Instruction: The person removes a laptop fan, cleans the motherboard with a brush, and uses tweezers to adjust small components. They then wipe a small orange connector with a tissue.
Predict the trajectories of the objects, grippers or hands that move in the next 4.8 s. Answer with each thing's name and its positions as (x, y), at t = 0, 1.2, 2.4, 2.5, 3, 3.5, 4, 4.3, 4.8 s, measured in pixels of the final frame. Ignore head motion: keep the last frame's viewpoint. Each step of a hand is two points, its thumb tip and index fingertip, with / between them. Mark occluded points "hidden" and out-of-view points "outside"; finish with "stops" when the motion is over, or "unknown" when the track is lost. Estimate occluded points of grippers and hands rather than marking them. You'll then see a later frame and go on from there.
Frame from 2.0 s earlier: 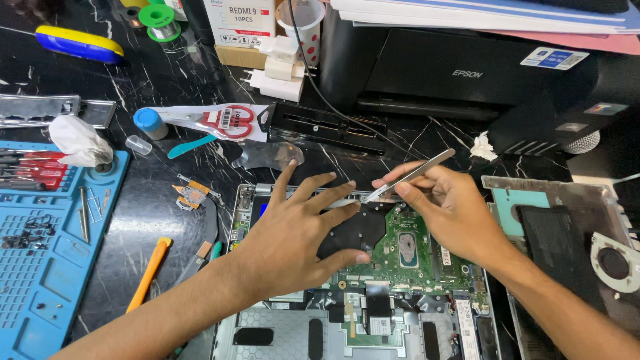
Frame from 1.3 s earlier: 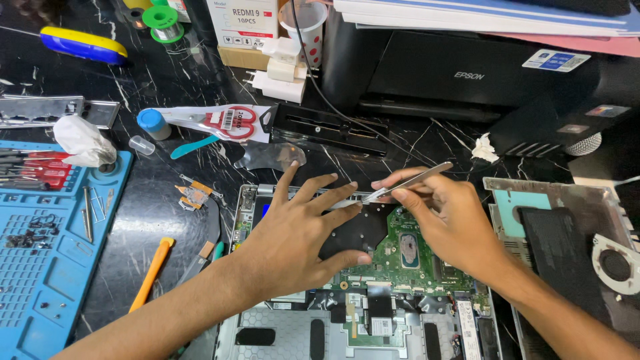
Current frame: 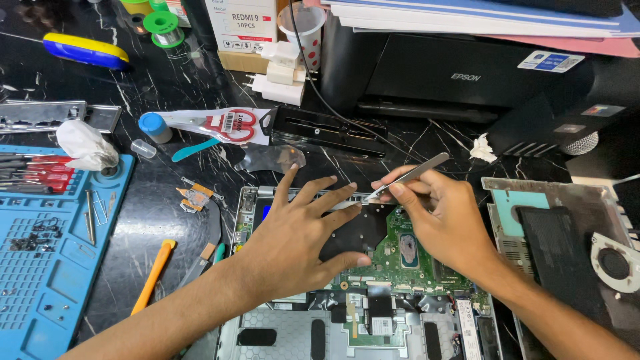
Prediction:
metal tweezers: (408, 176) (414, 177) (438, 320) (415, 306) (261, 232) (299, 158) (326, 172) (334, 178) (334, 178)
left hand: (369, 263)/(359, 209) (371, 262)/(361, 205) (320, 264)/(340, 241) (319, 289)/(328, 266) (178, 283)/(178, 258) (152, 271)/(146, 243) (218, 293)/(217, 258) (202, 296)/(181, 261) (210, 302)/(205, 279)
right hand: (392, 185)/(384, 183) (398, 187)/(384, 183) (437, 314)/(428, 303) (413, 334)/(407, 326) (252, 247)/(261, 227) (314, 176)/(323, 162) (338, 181)/(339, 166) (322, 238)/(328, 216) (431, 300)/(422, 278)

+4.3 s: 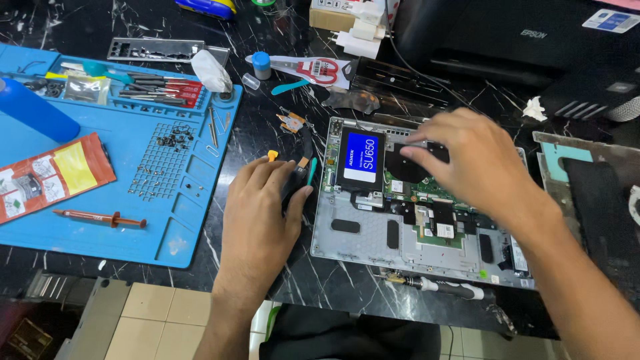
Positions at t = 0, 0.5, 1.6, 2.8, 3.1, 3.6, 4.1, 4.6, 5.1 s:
small crumpled tissue scrap: (532, 109) (532, 109) (532, 109) (524, 98) (517, 115) (471, 155) (430, 145) (397, 125) (395, 124)
left hand: (309, 189)/(292, 162) (320, 189)/(316, 172) (433, 293)/(425, 279) (500, 152)/(512, 125) (509, 125)/(514, 97) (492, 167)/(489, 135) (428, 134)/(422, 127) (397, 120)/(397, 109) (387, 118)/(381, 115)
right hand: (403, 156)/(406, 142) (499, 197)/(491, 183) (448, 299)/(453, 281) (526, 101)/(526, 96) (525, 110)/(515, 100) (478, 152)/(483, 142) (436, 133)/(429, 126) (403, 140)/(406, 127) (395, 143)/(395, 118)

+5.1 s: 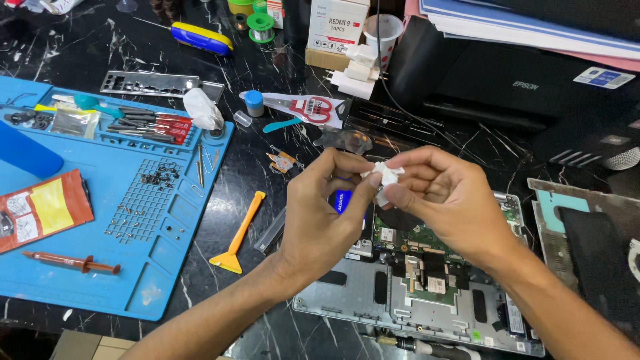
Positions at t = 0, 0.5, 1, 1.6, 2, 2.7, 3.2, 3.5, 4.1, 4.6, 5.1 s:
small crumpled tissue scrap: (385, 178) (500, 157) (504, 148) stops
larger white tissue wad: (203, 109) (203, 109) (203, 109) (210, 106) (307, 174) (551, 306) (534, 334) (528, 311) (444, 356) (432, 351) outside
opened laptop with exposed motherboard: (420, 262) (420, 262) (420, 262) (420, 262) (420, 262) (420, 262) (416, 249) (416, 234) stops
black and white screwdriver: (430, 348) (430, 348) (430, 348) (430, 348) (430, 348) (430, 348) (430, 348) (430, 348) (411, 327) (399, 325) (569, 321)
teal-handled brush: (279, 253) (279, 253) (279, 253) (279, 253) (279, 253) (279, 253) (279, 253) (279, 253) (289, 229) (288, 225) (458, 268)
left hand: (376, 175)/(371, 170) (391, 196)/(394, 174) (228, 140)/(236, 112) (205, 117)/(208, 111) (301, 183)/(291, 170) (361, 331)/(323, 246) (332, 308)/(311, 244) (337, 291)/(316, 229) (285, 262)/(288, 236) (279, 256)/(280, 233) (444, 310)/(448, 281)
right hand: (386, 195)/(387, 168) (499, 160)/(501, 149) (304, 146)/(302, 134) (276, 132)/(270, 122) (301, 197)/(301, 158) (518, 298)/(531, 279) (486, 341)/(533, 281) (484, 316)/(525, 265) (406, 349)/(416, 324) (397, 343)/(401, 323) (577, 338)/(580, 333)

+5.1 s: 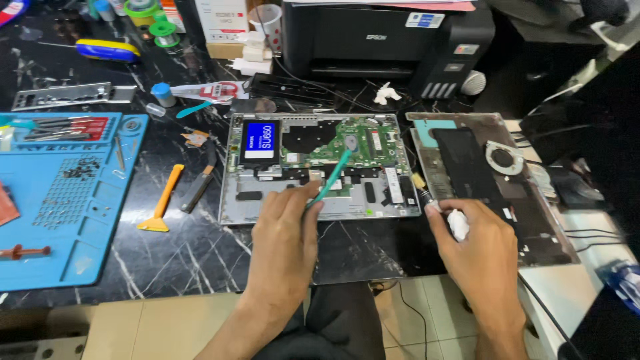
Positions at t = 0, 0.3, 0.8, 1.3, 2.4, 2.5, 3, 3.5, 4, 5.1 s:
larger white tissue wad: (458, 224) (460, 203) (458, 195) (453, 185) (237, 144) (239, 140) (350, 140) (385, 214) (351, 238) (322, 244)
black and white screwdriver: (432, 203) (448, 194) (443, 189) (443, 180) (443, 205) stops
teal-handled brush: (332, 178) (415, 161) (443, 114) (449, 118) (430, 122) stops
black heat pipe with copper-orange plate: (211, 156) (211, 156) (211, 156) (211, 156) (206, 156) (207, 156) (259, 172) (309, 273) (298, 267) (304, 254)
left hand: (319, 206)/(319, 185) (402, 177)/(404, 160) (428, 121)/(429, 110) (438, 124)/(439, 116) (206, 193)/(198, 170) (203, 193)/(197, 167) (201, 252)/(228, 194) (260, 282)/(284, 278) (244, 272)/(274, 269) (304, 265)/(296, 269)
right hand: (433, 210)/(440, 209) (446, 197)/(459, 202) (438, 188)/(455, 191) (436, 178)/(448, 166) (233, 155)/(222, 141) (233, 152)/(224, 138) (326, 137)/(324, 131) (363, 216)/(358, 201) (351, 226)/(347, 220) (328, 251)/(319, 240)

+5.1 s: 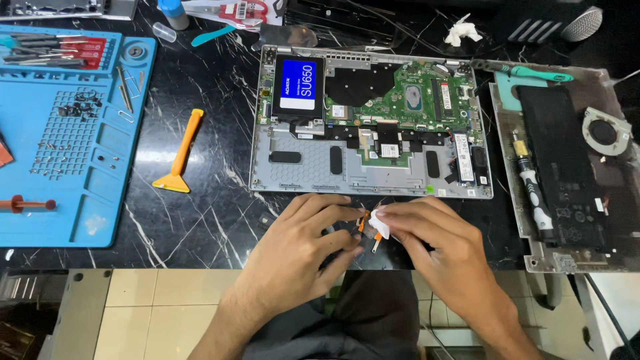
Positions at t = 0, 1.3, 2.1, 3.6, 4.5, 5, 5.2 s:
larger white tissue wad: (380, 222) (374, 221) (378, 236) (383, 235) (369, 219) (370, 220) (370, 226)
right hand: (387, 231)/(379, 218) (397, 224)/(393, 224) (397, 241)/(396, 246) (404, 235)/(410, 253) (398, 217)/(395, 233) (395, 224)/(396, 235) (390, 229)/(392, 234)

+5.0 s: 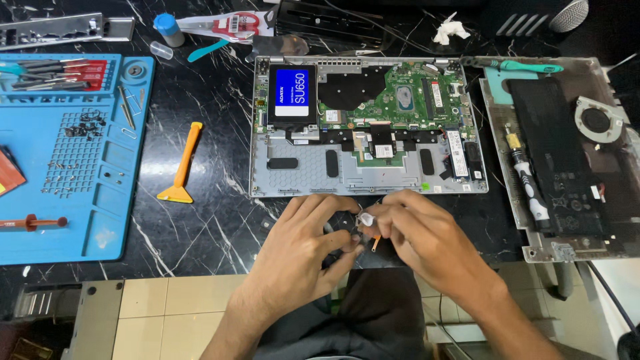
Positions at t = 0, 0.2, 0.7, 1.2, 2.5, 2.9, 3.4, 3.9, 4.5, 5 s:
larger white tissue wad: (367, 219) (368, 224) (385, 229) (406, 237) (399, 224) (398, 230) (405, 227) (388, 221) (395, 217) (394, 225)
black heat pipe with copper-orange plate: (358, 237) (358, 237) (358, 235) (373, 240) stops
left hand: (358, 247)/(350, 249) (359, 248)/(347, 251) (360, 249)/(347, 252) (373, 244)/(379, 204) (376, 230)/(382, 190) (375, 241)/(390, 202) (393, 235)/(393, 226) (389, 221)/(368, 211) (390, 230)/(413, 224) (390, 225)/(387, 217)
right hand: (392, 221)/(393, 232) (387, 227)/(389, 231) (400, 234)/(404, 235) (404, 235)/(408, 224) (412, 210)/(432, 212) (411, 215)/(433, 219) (395, 209)/(421, 216) (387, 250)/(399, 194) (418, 229)/(388, 200) (388, 242)/(390, 210)

